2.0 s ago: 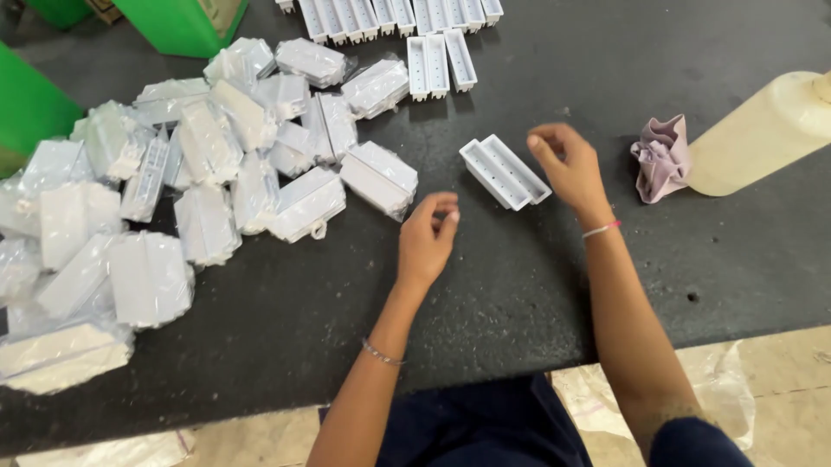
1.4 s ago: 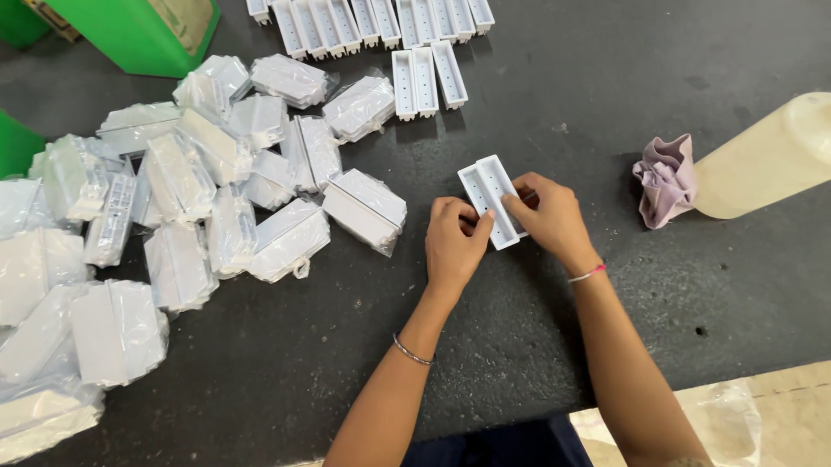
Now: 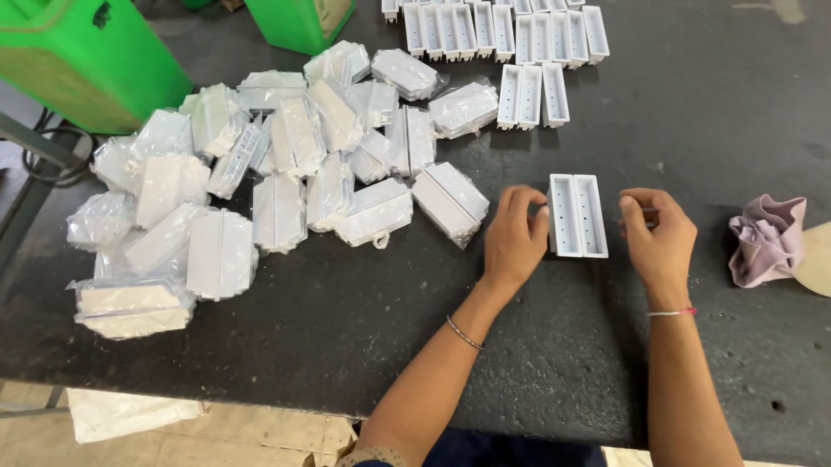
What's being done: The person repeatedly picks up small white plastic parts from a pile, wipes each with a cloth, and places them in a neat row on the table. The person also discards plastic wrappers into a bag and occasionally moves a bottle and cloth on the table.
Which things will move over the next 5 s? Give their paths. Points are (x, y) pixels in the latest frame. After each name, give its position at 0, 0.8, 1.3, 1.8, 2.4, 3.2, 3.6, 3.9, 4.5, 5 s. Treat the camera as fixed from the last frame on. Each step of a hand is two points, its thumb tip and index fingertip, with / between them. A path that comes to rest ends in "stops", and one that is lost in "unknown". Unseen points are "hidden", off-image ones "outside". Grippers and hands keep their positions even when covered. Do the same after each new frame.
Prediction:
pair of white plastic trays: (578, 215) (568, 205) (670, 194) (685, 213) stops
clear plastic bag for trays: (451, 202) (451, 210) (455, 210) (463, 209) (503, 217) (518, 219) (526, 219) (510, 219) (512, 227) (512, 227)
left hand: (546, 211)/(539, 199) (484, 230)/(473, 193) (475, 236)/(459, 192) (485, 237)/(465, 193) (509, 223)/(494, 177) (520, 242)/(523, 218) (525, 248)/(527, 227) (516, 255)/(523, 236) (513, 248)/(511, 216) (507, 241)/(521, 228)
right hand: (626, 197)/(626, 194) (525, 241)/(563, 193) (644, 217)/(662, 193) (601, 208)/(619, 184) (520, 231)/(526, 198) (536, 232)/(536, 219) (535, 232)/(540, 219) (527, 235)/(530, 228) stops

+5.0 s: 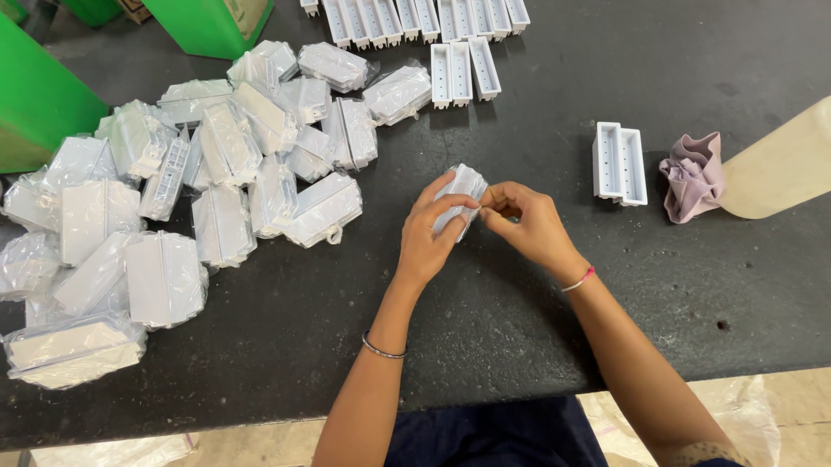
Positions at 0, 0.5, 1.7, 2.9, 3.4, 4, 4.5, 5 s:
clear plastic bag for trays: (460, 201) (461, 198) (461, 199) (458, 197) (486, 222) (474, 221) (466, 219) (464, 215)
left hand: (461, 217)/(472, 202) (463, 216)/(474, 203) (467, 218)/(469, 203) (463, 215)/(466, 200) (473, 211)/(479, 190) (464, 206)/(457, 202) (449, 201)/(445, 198) (451, 201)/(443, 191)
right hand: (484, 212)/(484, 202) (486, 203)/(483, 202) (482, 210)/(480, 198) (484, 202)/(482, 190) (502, 195)/(498, 189) (478, 216)/(486, 196) (479, 212)/(485, 204) (477, 207)/(482, 196)

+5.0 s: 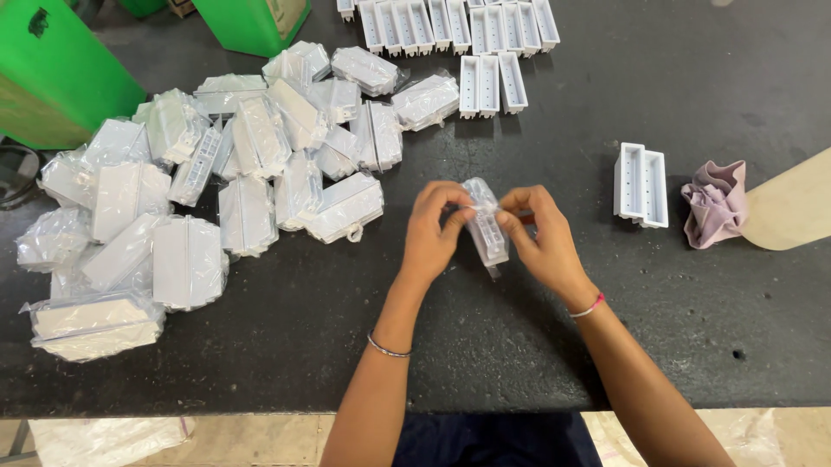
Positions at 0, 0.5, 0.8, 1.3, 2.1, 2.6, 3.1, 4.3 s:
clear plastic bag for trays: (484, 224) (485, 230) (486, 232) (485, 233) (485, 220) (481, 228) (479, 204) (489, 191)
left hand: (473, 210)/(466, 199) (486, 225)/(477, 212) (480, 229)/(472, 215) (459, 201)/(462, 199) (465, 203)/(461, 201) (478, 218)/(471, 211) (436, 185)/(432, 188) (429, 174)/(419, 157)
right hand: (497, 217)/(503, 207) (499, 222)/(498, 214) (504, 219)/(505, 216) (509, 212)/(508, 208) (500, 222)/(513, 201) (495, 224)/(502, 218) (527, 194)/(537, 192) (502, 204)/(503, 147)

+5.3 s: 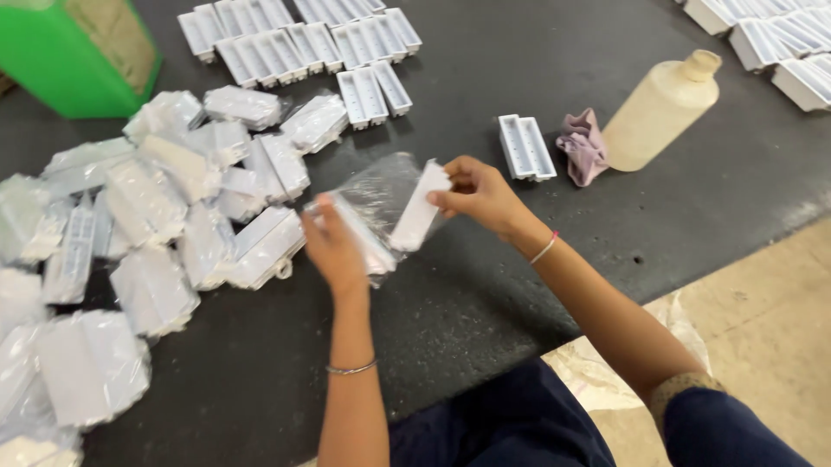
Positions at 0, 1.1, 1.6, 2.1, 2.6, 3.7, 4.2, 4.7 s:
clear plastic bag for trays: (379, 214) (396, 209) (421, 225) (416, 229) (416, 200) (421, 207) (426, 209) (422, 201)
white plastic tray: (419, 206) (489, 135) (493, 145) stops
white plastic tray: (360, 235) (371, 229) (395, 234) (397, 237) (401, 205) (397, 206) (400, 208) (406, 200)
left hand: (324, 198)/(328, 203) (323, 201)/(350, 204) (367, 198)/(380, 201) (356, 196)/(373, 198) (362, 193)/(367, 206) (364, 190)/(361, 222) (364, 192)/(380, 214) (382, 193)/(383, 221)
right hand: (432, 198)/(436, 180) (468, 159)/(480, 150) (416, 232)/(411, 213) (408, 249)/(416, 233) (409, 214)/(409, 206) (420, 226)/(407, 224) (416, 226)/(424, 228) (422, 217)/(418, 219)

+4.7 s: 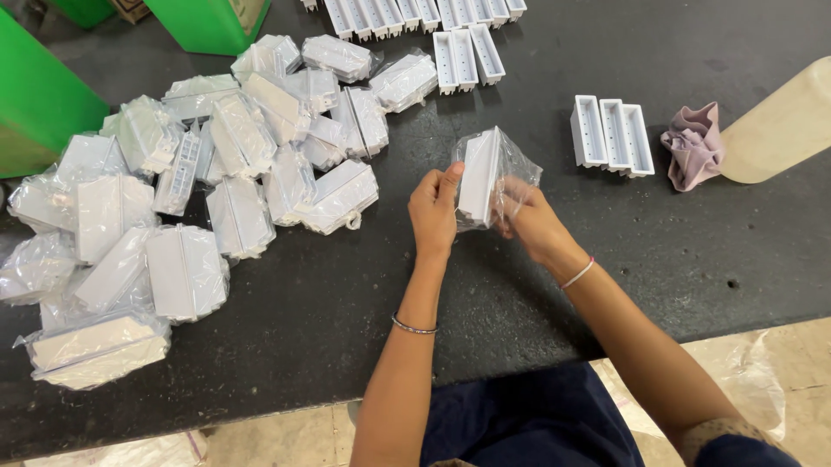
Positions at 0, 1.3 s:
clear plastic bag for trays: (495, 180) (478, 212)
white plastic tray: (478, 176) (561, 128)
right hand: (491, 197)/(486, 198) (479, 219)/(474, 171)

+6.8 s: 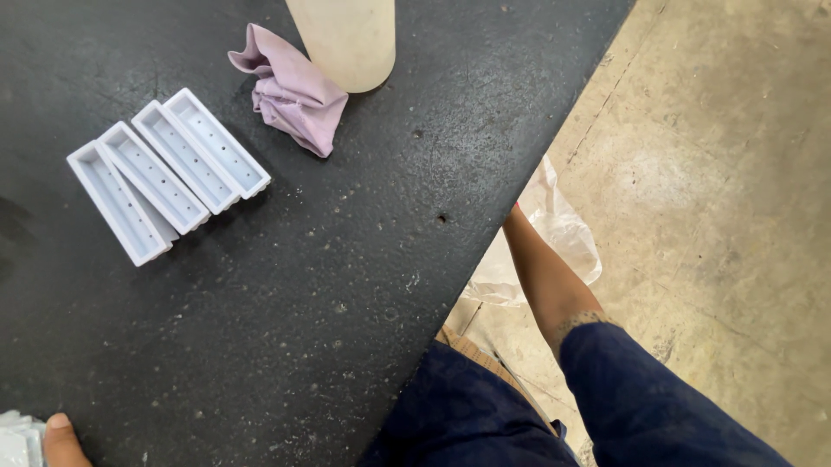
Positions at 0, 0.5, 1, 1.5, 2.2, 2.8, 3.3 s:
bagged pack of white trays: hidden (42, 424) (63, 393) (58, 425) (56, 431) (113, 423) (120, 421)
right hand: (455, 167)/(456, 154) (550, 184)/(540, 176) unknown

